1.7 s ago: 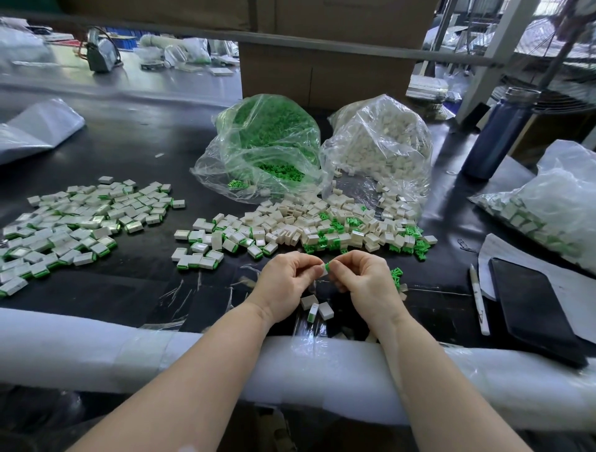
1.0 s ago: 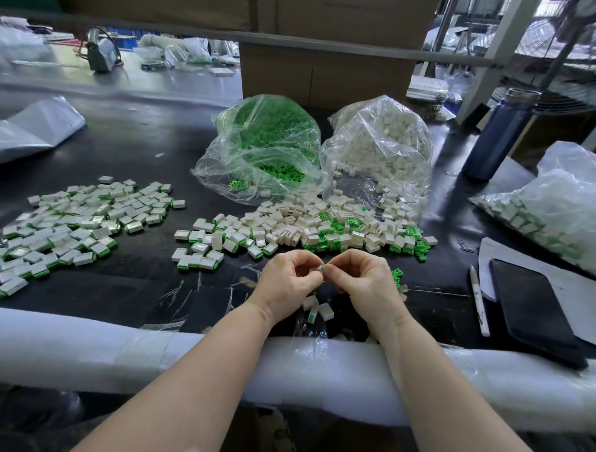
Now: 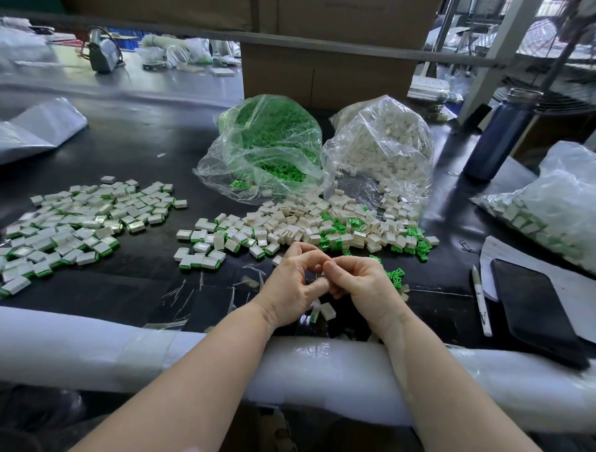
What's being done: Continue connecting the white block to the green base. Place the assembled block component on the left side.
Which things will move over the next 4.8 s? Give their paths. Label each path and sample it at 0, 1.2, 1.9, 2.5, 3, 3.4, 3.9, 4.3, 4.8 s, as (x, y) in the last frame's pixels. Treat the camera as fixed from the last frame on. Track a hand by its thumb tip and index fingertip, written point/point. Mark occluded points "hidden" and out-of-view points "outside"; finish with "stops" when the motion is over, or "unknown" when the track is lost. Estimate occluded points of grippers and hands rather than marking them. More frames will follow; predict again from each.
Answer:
white plastic block: hidden hidden (318, 260) hidden hidden hidden (253, 247) stops
green plastic base: hidden hidden (322, 260) hidden hidden hidden (247, 255) stops
green plastic base: hidden hidden hidden (317, 265) (317, 265) hidden hidden hidden (336, 264)
left hand: (329, 277)/(338, 273) (329, 272)/(335, 268) (321, 261)/(322, 258) (274, 251)/(258, 234) (291, 249)/(278, 226) (313, 258)/(320, 234) (313, 262)/(309, 259) (315, 260)/(326, 241) (320, 259)/(325, 244)
right hand: (321, 264)/(313, 271) (323, 258)/(313, 270) (330, 259)/(332, 262) (354, 254)/(354, 260) (332, 262)/(317, 249) (323, 268)/(314, 259) (336, 265)/(329, 255) (342, 259)/(334, 260) (336, 261)/(334, 257)

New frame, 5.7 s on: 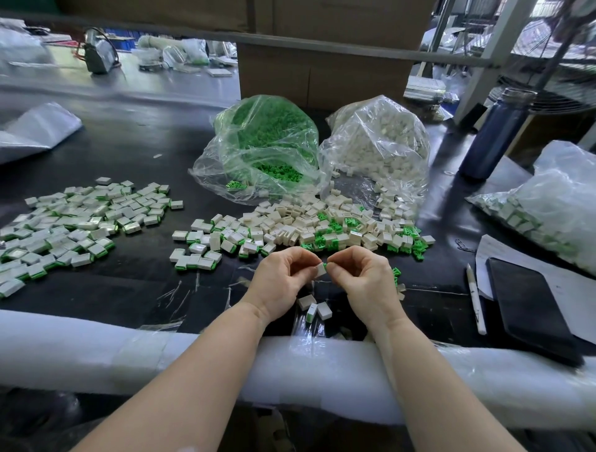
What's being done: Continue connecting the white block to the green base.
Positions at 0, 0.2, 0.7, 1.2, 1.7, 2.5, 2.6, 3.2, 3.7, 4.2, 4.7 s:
right hand: (326, 263)/(326, 264) (326, 264)/(325, 264) (323, 275)/(328, 264) (326, 263)/(327, 263) (325, 263)/(324, 271) (328, 265)/(326, 264) (325, 264)/(325, 263) (326, 268)/(324, 276) (323, 269)/(323, 277) (322, 267)/(322, 269) (318, 259)/(304, 260)

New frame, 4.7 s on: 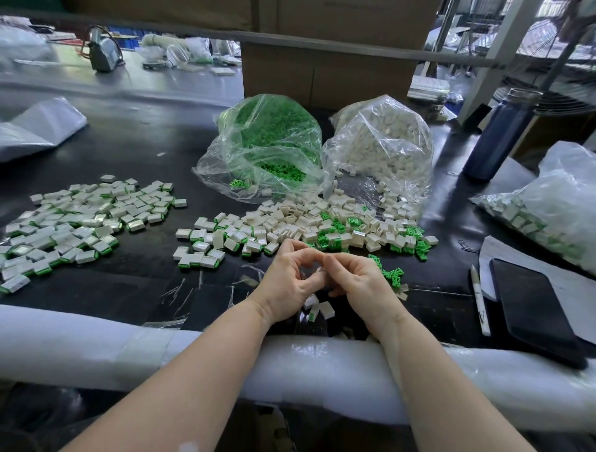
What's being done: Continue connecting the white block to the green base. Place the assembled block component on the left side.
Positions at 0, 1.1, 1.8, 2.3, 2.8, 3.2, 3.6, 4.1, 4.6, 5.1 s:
left hand: (331, 271)/(333, 266) (333, 278)/(341, 271) (329, 278)/(340, 270) (329, 268)/(330, 265) (261, 240)/(268, 226) (269, 254)/(262, 241) (303, 256)/(298, 228) (321, 262)/(323, 251) (319, 258)/(306, 234) (317, 256)/(302, 232)
right hand: (321, 258)/(307, 260) (320, 268)/(313, 269) (320, 264)/(313, 269) (326, 264)/(325, 264) (351, 253)/(350, 255) (358, 255)/(354, 258) (347, 259)/(344, 244) (346, 260)/(339, 259) (349, 264)/(340, 264) (349, 265)/(340, 262)

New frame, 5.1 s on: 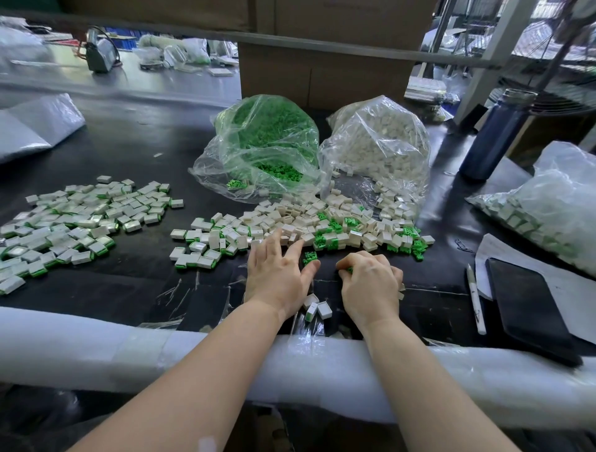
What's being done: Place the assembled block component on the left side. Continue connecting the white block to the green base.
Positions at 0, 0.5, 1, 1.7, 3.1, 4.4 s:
white plastic block: hidden hidden hidden (309, 248) (325, 270) (324, 278)
left hand: (314, 256)/(299, 232) (309, 254)/(298, 241) (301, 250)/(302, 239) (303, 248)/(310, 226) (328, 269)/(332, 264) (325, 276)/(331, 273)
right hand: (346, 265)/(338, 262) (345, 265)/(337, 263) (346, 266)/(336, 262) (355, 264)/(336, 246) (330, 259)/(333, 253) (323, 277)/(326, 272)

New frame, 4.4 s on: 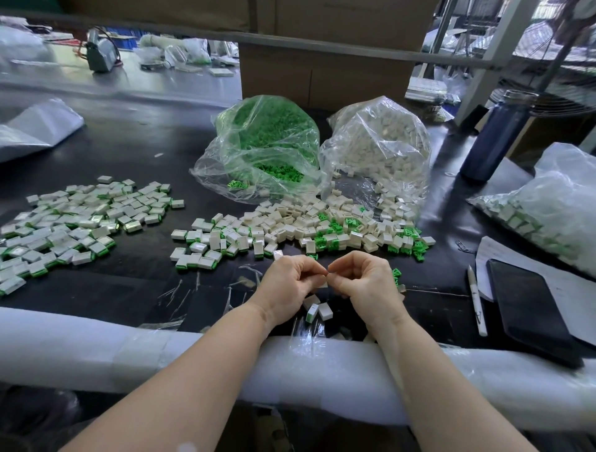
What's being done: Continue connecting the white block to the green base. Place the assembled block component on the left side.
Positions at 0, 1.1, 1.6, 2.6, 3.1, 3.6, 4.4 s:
white plastic block: (324, 279) (326, 266) (317, 267) hidden hidden hidden (320, 261)
left hand: (325, 277)/(331, 274) (327, 264)/(332, 261) (322, 266)/(328, 266) (324, 275)/(337, 269) (327, 275)/(339, 272) (327, 274)/(339, 271) (322, 261)/(324, 260)
right hand: (323, 278)/(327, 273) (328, 261)/(327, 265) (325, 260)/(322, 263) (322, 260)/(309, 268) (324, 263)/(312, 268) (324, 263)/(312, 269) (334, 258)/(334, 254)

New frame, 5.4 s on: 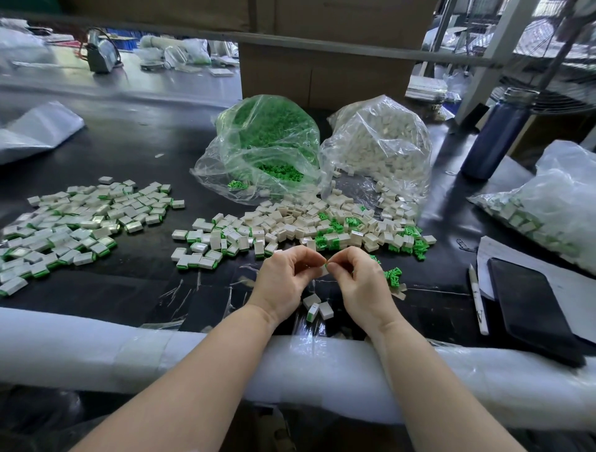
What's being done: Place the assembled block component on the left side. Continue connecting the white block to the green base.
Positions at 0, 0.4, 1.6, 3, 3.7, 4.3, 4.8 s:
white plastic block: (322, 270) (306, 254) hidden hidden hidden hidden hidden
green plastic base: (326, 265) (311, 255) hidden hidden hidden hidden hidden
white plastic block: hidden hidden hidden (300, 252) (321, 263) stops
green plastic base: hidden hidden (361, 270) hidden (333, 259) stops
left hand: (323, 269)/(329, 261) (307, 254)/(312, 243) (320, 255)/(317, 243) (298, 249)/(304, 244) (323, 266)/(325, 257) (317, 258)/(324, 252) (320, 258)/(322, 256)
right hand: (328, 262)/(327, 265) (339, 254)/(338, 256) (352, 262)/(353, 255) (343, 262)/(318, 249) (332, 257)/(330, 249) (329, 259)/(327, 254) (329, 260)/(331, 257)

